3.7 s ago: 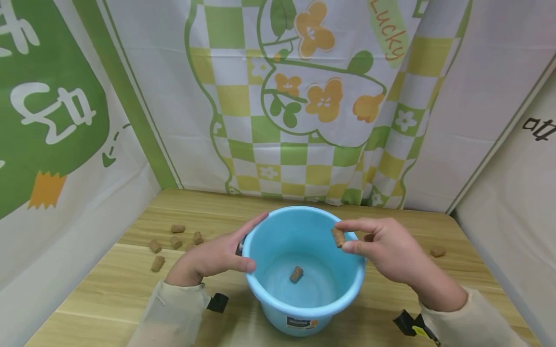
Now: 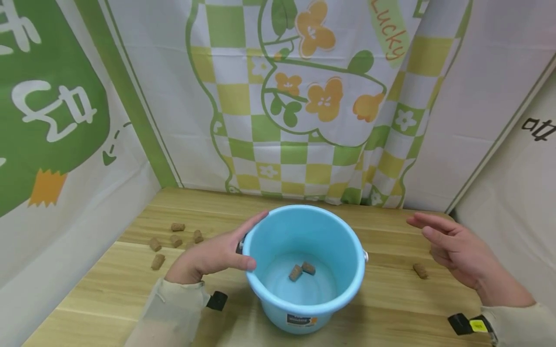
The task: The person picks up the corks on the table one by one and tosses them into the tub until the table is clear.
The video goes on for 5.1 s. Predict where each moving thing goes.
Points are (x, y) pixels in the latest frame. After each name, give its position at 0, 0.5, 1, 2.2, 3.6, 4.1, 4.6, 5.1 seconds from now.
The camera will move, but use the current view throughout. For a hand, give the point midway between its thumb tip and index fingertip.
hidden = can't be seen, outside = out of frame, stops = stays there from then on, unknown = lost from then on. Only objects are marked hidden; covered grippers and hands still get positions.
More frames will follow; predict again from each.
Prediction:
brown cork: (420, 271) (420, 271) (420, 271) (418, 268) (420, 234) (394, 212) (343, 217) (329, 226)
right hand: (407, 221) (423, 236) (423, 253) (404, 263) (412, 231) (383, 208) (331, 216) (315, 226)

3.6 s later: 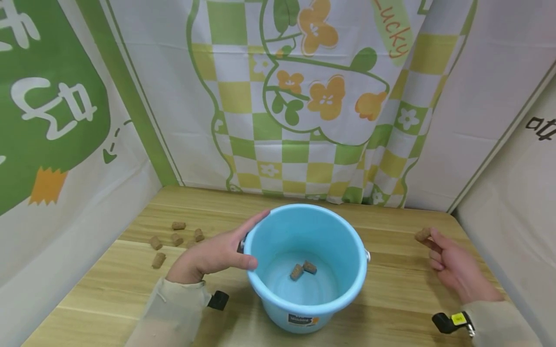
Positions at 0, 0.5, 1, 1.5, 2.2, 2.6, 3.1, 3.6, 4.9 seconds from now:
brown cork: (423, 234) (397, 212) (346, 217) (331, 226) (324, 233) (300, 303) hidden hidden hidden
right hand: (414, 231) (385, 207) (333, 216) (317, 226) (311, 235) (322, 224) (350, 214) (406, 206) (428, 246)

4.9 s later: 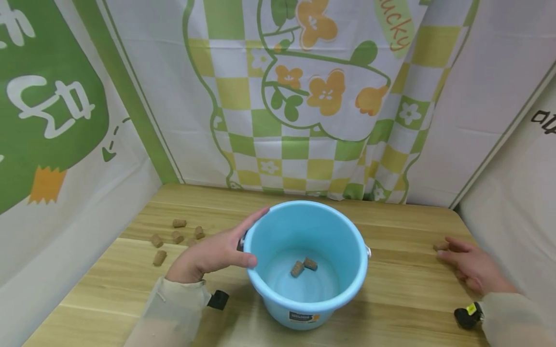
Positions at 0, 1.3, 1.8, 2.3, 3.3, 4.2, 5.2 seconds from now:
brown cork: (440, 246) (443, 248) (441, 248) (439, 247) (413, 214) (368, 204) (341, 217)
right hand: (429, 242) (427, 239) (426, 237) (430, 236) (405, 206) (360, 200) (326, 217)

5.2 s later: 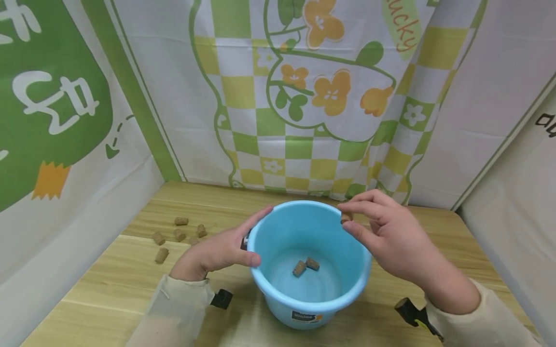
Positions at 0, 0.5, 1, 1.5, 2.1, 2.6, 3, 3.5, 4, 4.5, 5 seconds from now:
brown cork: (347, 217) (337, 222) (331, 234) (291, 286) hidden hidden hidden hidden hidden hidden hidden
right hand: (331, 217) (323, 221) (320, 220) (326, 216) (335, 212) (344, 216) (345, 231) (341, 235) (341, 240) stops

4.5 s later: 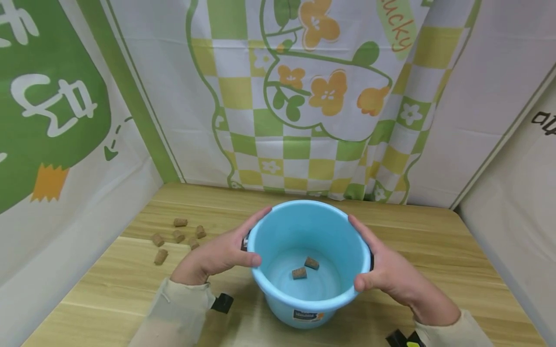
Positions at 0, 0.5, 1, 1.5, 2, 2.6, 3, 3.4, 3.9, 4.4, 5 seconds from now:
left hand: (260, 228) (259, 228) (258, 228) (226, 203) (215, 204) (189, 206) (168, 214) (155, 221) (151, 229) (155, 229) (157, 232)

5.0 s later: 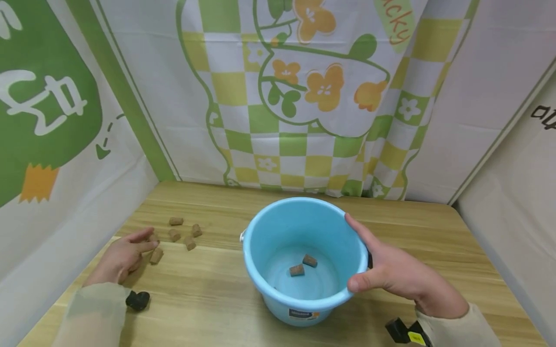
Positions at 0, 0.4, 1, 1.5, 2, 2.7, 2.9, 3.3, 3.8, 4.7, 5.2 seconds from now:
brown cork: (153, 239) (154, 239) (151, 239) (148, 238) (146, 238) (159, 217) (163, 213) (185, 205) (219, 205) (257, 220) (265, 222)
left hand: (152, 231) (153, 234) (149, 230) (145, 231) (143, 230) (153, 212) (155, 208) (178, 200) (217, 203) (255, 217) (262, 219)

